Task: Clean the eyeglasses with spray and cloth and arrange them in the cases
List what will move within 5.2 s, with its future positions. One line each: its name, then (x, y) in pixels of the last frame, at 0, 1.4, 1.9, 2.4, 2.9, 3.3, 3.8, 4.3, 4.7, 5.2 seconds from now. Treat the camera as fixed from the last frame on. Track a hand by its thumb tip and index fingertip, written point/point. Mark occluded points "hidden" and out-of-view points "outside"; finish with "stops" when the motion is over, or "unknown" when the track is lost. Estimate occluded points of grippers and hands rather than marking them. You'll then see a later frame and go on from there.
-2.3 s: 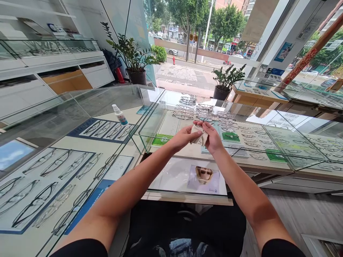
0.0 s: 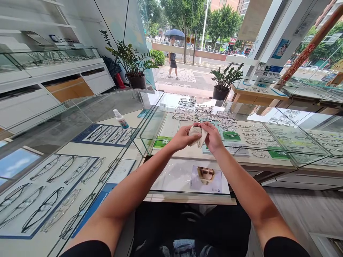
beige cleaning cloth: (198, 136) (191, 126) (190, 128) (191, 128) (190, 127) (190, 127) (190, 127) (190, 130) stops
left hand: (204, 136)/(199, 135) (187, 117)/(195, 125) (188, 118)/(195, 129) (191, 120)/(193, 128) (196, 130)/(193, 127) (197, 129)/(193, 126) (199, 130)/(195, 127) (199, 127)/(195, 129) (193, 121)/(194, 130) (198, 131)/(194, 129)
right hand: (201, 123)/(201, 127) (195, 128)/(197, 132) (193, 130)/(195, 133) (193, 129)/(196, 133) (195, 128)/(197, 132) (196, 128)/(194, 133) (196, 128)/(196, 134) (194, 132)/(192, 135) stops

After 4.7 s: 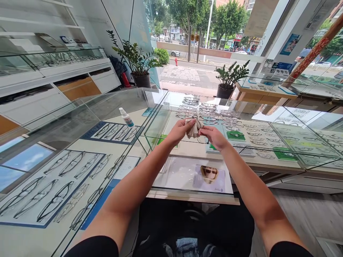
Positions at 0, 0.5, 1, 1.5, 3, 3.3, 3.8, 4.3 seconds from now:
beige cleaning cloth: (192, 129) (193, 128) (195, 129) (192, 128) (192, 129) (192, 129) (190, 125) (181, 120)
left hand: (197, 120)/(198, 128) (203, 129)/(198, 128) (199, 125)/(200, 128) (199, 120)/(194, 127) (198, 122)/(197, 123) (202, 124)/(194, 126) (190, 111)/(191, 120) (190, 115)/(187, 122)
right hand: (198, 129)/(199, 135) (198, 131)/(198, 133) (201, 130)/(201, 133) (196, 131)/(196, 133) (200, 127)/(201, 130) (196, 130)/(195, 132) (208, 120)/(208, 126) (209, 120)/(209, 127)

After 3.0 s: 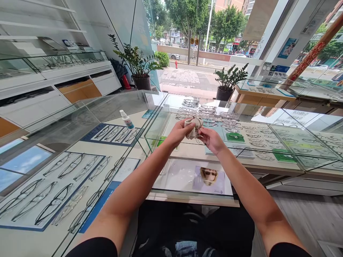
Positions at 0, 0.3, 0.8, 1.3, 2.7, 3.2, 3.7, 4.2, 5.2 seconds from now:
beige cleaning cloth: (191, 131) (191, 131) (189, 127) (180, 122) (171, 126) stops
round thin-rimmed eyeglasses: (196, 131) (194, 134) (198, 126) (200, 128) (214, 105) (213, 86) (211, 89) (212, 86) (214, 85)
left hand: (198, 124)/(196, 125) (201, 126)/(193, 128) (189, 114)/(190, 122) (189, 117)/(187, 124) (209, 117)/(204, 97) (208, 99)/(193, 75) (205, 100)/(194, 78) (205, 100)/(195, 74) (206, 99)/(195, 73)
right hand: (199, 129)/(200, 132) (195, 132)/(195, 133) (207, 122)/(207, 128) (208, 122)/(208, 128) (221, 97)/(217, 108) (226, 106)/(238, 77) (222, 103)/(228, 82) (224, 101)/(231, 79) (225, 100)/(231, 77)

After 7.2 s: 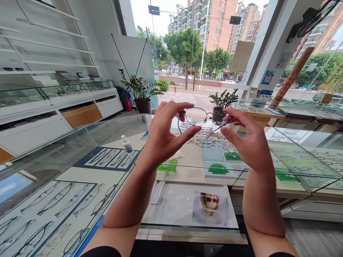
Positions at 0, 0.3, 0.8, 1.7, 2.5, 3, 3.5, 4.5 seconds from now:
left hand: (204, 130)/(195, 108) (202, 129)/(194, 108) (199, 125)/(192, 108) (202, 127)/(191, 108) (205, 131)/(191, 110) (201, 127)/(190, 110) (198, 127)/(190, 110) (200, 125)/(189, 103)

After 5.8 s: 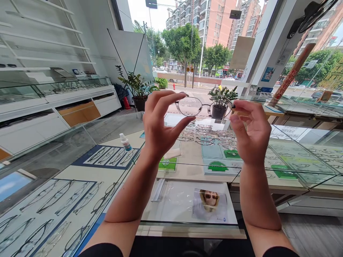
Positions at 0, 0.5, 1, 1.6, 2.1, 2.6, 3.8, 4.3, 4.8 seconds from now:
round thin-rimmed eyeglasses: (206, 108) (207, 110) (208, 113) (208, 113) (206, 112) (206, 126) (195, 118) (185, 126) (188, 122)
left hand: (198, 119)/(185, 96) (199, 121)/(189, 99) (201, 127)/(191, 104) (201, 127)/(191, 103) (198, 128)/(189, 102) (204, 139)/(205, 111) (203, 121)/(197, 126) (186, 127)/(183, 129) (184, 123)/(184, 123)
right hand: (231, 117)/(234, 104) (233, 114)/(232, 109) (238, 114)/(235, 112) (237, 115)/(235, 112) (231, 116)/(230, 114) (215, 127)/(212, 127) (198, 124)/(193, 123) (198, 149)/(198, 143) (203, 164)/(199, 154)

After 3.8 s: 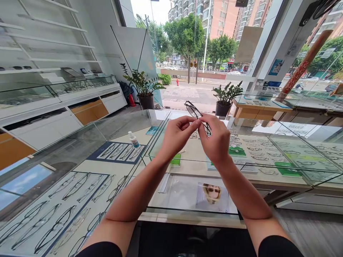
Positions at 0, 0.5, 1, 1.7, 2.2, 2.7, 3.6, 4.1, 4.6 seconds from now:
round thin-rimmed eyeglasses: (198, 118) (189, 125) (191, 119) (193, 119) (194, 118) (194, 118) hidden hidden hidden
dark-framed eyeglasses: hidden hidden hidden (192, 125) (192, 125) (192, 120) (198, 140) (201, 145) (201, 144)
left hand: (205, 121)/(200, 125) (189, 125)/(187, 127) (187, 120)/(187, 120) (188, 124)/(189, 124) (190, 122)/(190, 122) (191, 117)/(191, 117) (198, 138)/(195, 140) (202, 145)/(198, 146) (204, 147)/(201, 145)
right hand: (200, 124)/(196, 123) (201, 146)/(201, 140) (206, 161)/(203, 150) (210, 162)/(202, 150) (204, 163)/(202, 150) (204, 162)/(202, 149) (199, 148)/(200, 147) (200, 146)/(202, 149) (201, 145)/(202, 148)

